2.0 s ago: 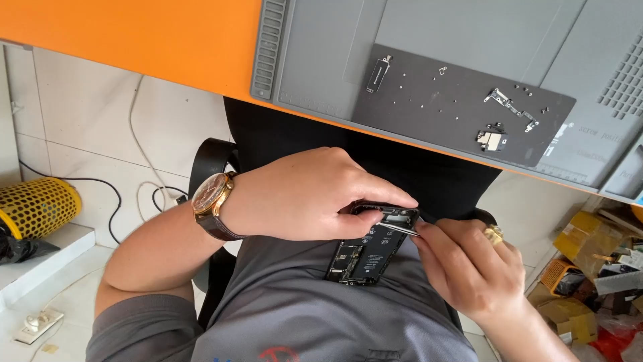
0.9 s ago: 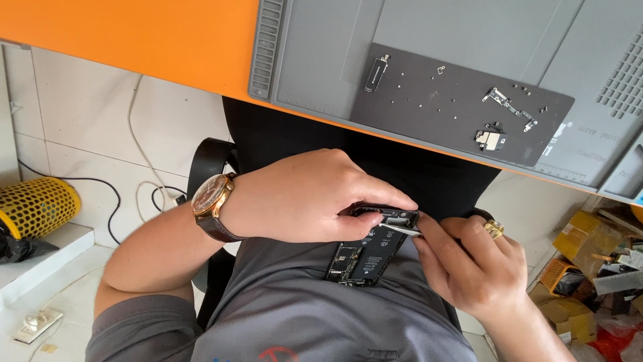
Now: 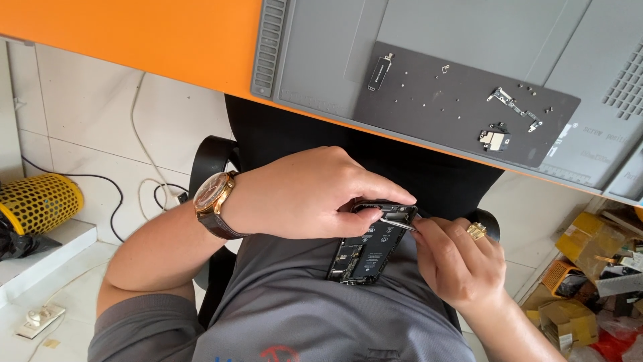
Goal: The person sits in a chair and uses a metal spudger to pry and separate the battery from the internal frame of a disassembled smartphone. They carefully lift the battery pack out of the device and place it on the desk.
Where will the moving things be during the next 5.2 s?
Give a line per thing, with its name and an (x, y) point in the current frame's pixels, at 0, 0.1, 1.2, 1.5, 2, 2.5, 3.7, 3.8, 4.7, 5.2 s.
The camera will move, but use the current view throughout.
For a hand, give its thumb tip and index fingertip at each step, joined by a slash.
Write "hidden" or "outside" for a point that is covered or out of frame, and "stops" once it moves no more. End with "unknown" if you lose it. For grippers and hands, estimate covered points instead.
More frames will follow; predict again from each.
thin metal spudger: (408, 228) (408, 228) (413, 229) (415, 229) (415, 229) (432, 228) (411, 232) (414, 234) (429, 229) (427, 232)
right hand: (421, 234)/(421, 219) (419, 234)/(422, 219) (433, 219)/(423, 220) (427, 229)/(424, 219) (421, 234)/(428, 221) (443, 233)/(443, 219) (426, 232)/(422, 227) (423, 239)/(425, 223) (437, 232)/(439, 221) (437, 237)/(432, 219)

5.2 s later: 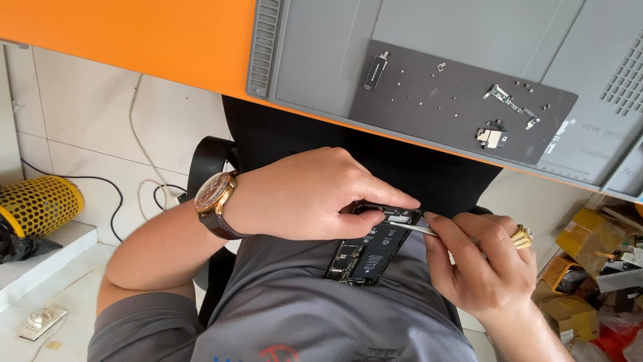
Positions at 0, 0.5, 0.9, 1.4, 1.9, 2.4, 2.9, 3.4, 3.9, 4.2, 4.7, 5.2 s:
opened black smartphone: (372, 244) (370, 244) (371, 244) (371, 244) (372, 244) (372, 244) (371, 244) (371, 245) (373, 247) (374, 247) (371, 246) (381, 268)
thin metal spudger: (425, 230) (416, 229) (415, 229) (410, 228) (418, 228) (424, 226) (416, 230) (412, 230) (419, 228) (423, 228) (460, 235) (430, 259)
left hand: (379, 216)/(417, 211) (377, 213)/(418, 211) (377, 213)/(417, 211) (377, 213)/(416, 209) (379, 213)/(419, 211) (380, 214)/(420, 210) (379, 212)/(417, 210) (378, 215)/(418, 210) (379, 217)/(419, 212) (380, 217)/(419, 211) (374, 216)/(415, 211) (378, 254)/(425, 242)
right hand: (435, 235)/(431, 217) (429, 235)/(423, 214) (423, 237)/(422, 217) (420, 232)/(423, 222) (426, 232)/(429, 219) (434, 230)/(436, 217) (425, 231)/(428, 222) (419, 231)/(422, 223) (425, 231)/(430, 218) (428, 231)/(433, 218) (476, 236)/(471, 231) (443, 253)/(442, 248)

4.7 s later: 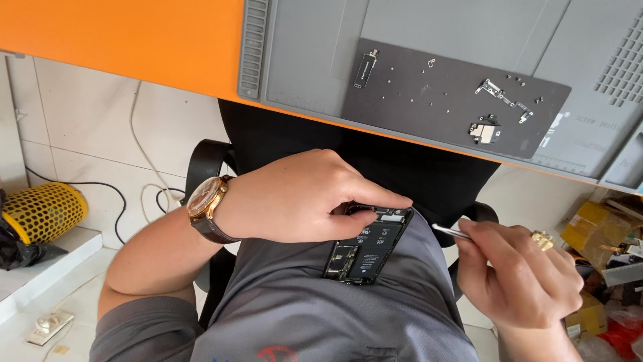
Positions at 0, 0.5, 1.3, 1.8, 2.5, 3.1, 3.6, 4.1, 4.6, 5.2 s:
opened black smartphone: (367, 245) (376, 267) (377, 270) (378, 269) (372, 263) (370, 254) (370, 253) stops
thin metal spudger: (457, 233) (426, 257) (413, 263) (423, 261) (418, 256) (418, 244) (421, 241) (424, 240) (420, 236) (418, 234)
left hand: (370, 215)/(410, 209) (373, 253)/(420, 240) (369, 258)/(417, 247) (374, 260)/(421, 245) (374, 245)/(420, 236) (377, 229)/(419, 224) (379, 229)/(421, 223) (379, 229)/(421, 223) (380, 222)/(418, 219) (379, 221)/(420, 219)
right hand: (473, 234)/(468, 229) (439, 251)/(438, 246) (436, 245)/(431, 258) (436, 256)/(433, 250) (431, 253)/(430, 244) (431, 249)/(429, 233) (430, 246)/(432, 229) (437, 246)/(439, 231) (433, 243)/(432, 228) (426, 239)/(426, 223)

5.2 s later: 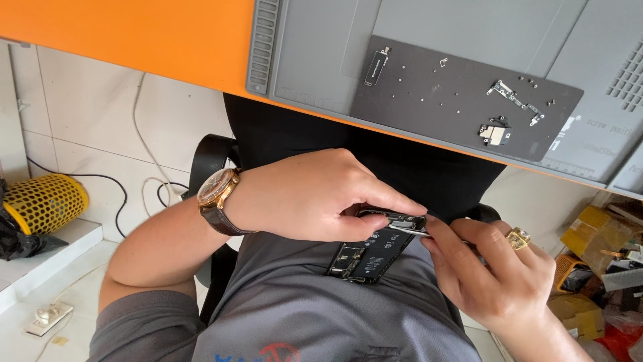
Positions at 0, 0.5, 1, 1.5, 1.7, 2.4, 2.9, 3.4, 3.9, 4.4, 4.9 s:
thin metal spudger: (422, 233) (425, 232) (436, 231) (427, 238) (421, 236) (422, 233) (419, 235) (422, 232) (431, 230) (421, 234) (421, 233)
right hand: (431, 239)/(431, 223) (438, 233)/(434, 226) (450, 229)/(450, 224) (452, 236)/(439, 217) (445, 230)/(433, 225) (432, 240)/(435, 227) (426, 241)/(429, 230) (429, 238)/(438, 229) (439, 238)/(450, 223) (442, 223)/(434, 231) (433, 236)/(434, 229)

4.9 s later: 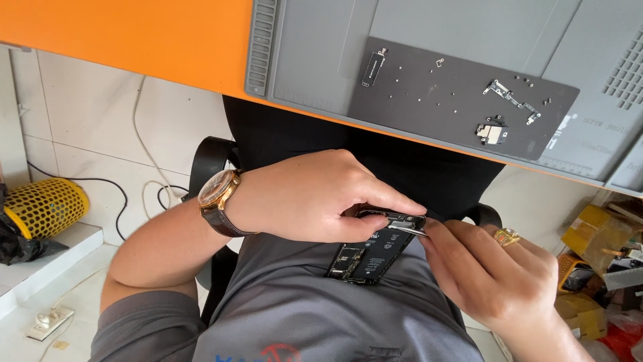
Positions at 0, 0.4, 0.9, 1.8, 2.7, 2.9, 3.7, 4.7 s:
opened black smartphone: (374, 248) (373, 247) (373, 247) (372, 248) (375, 248) (375, 248) (372, 247) (377, 271)
thin metal spudger: (419, 232) (418, 231) (429, 229) (423, 235) (425, 231) (429, 230) (498, 228) (414, 261)
left hand: (384, 220)/(423, 219) (384, 221)/(423, 216) (383, 221)/(424, 218) (384, 220)/(423, 218) (383, 219)/(424, 218) (384, 220)/(426, 218) (380, 216)/(420, 215) (382, 254)/(427, 244)
right hand: (432, 235)/(433, 229) (431, 234)/(433, 229) (440, 234)/(443, 224) (420, 241)/(432, 220) (432, 236)/(440, 229) (437, 238)/(445, 227) (515, 234)/(518, 227) (461, 284)/(433, 244)

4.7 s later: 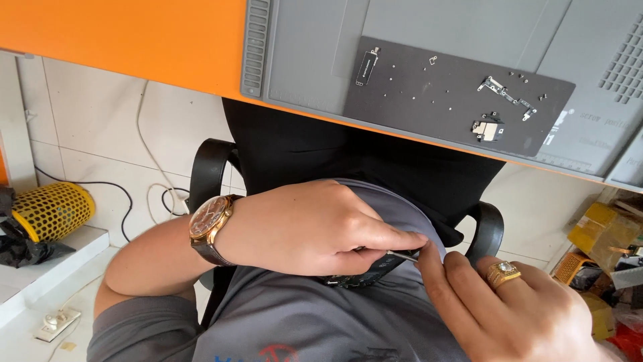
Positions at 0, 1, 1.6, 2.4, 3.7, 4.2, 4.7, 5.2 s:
opened black smartphone: (374, 269) (376, 265) (375, 256) (371, 249) stops
thin metal spudger: (411, 259) (425, 256) (420, 244) (418, 236) (416, 234) (421, 234) (429, 230) (420, 236)
left hand: (378, 253)/(423, 242) (382, 246)/(432, 237) (381, 232)/(428, 226) (378, 222)/(423, 219) stops
right hand: (458, 282)/(430, 242) (430, 255)/(438, 252) (430, 244)/(430, 236) (433, 239)/(430, 222) (429, 243)/(425, 222) (433, 235)/(438, 228) (440, 235)/(444, 226) (428, 248)/(431, 219)

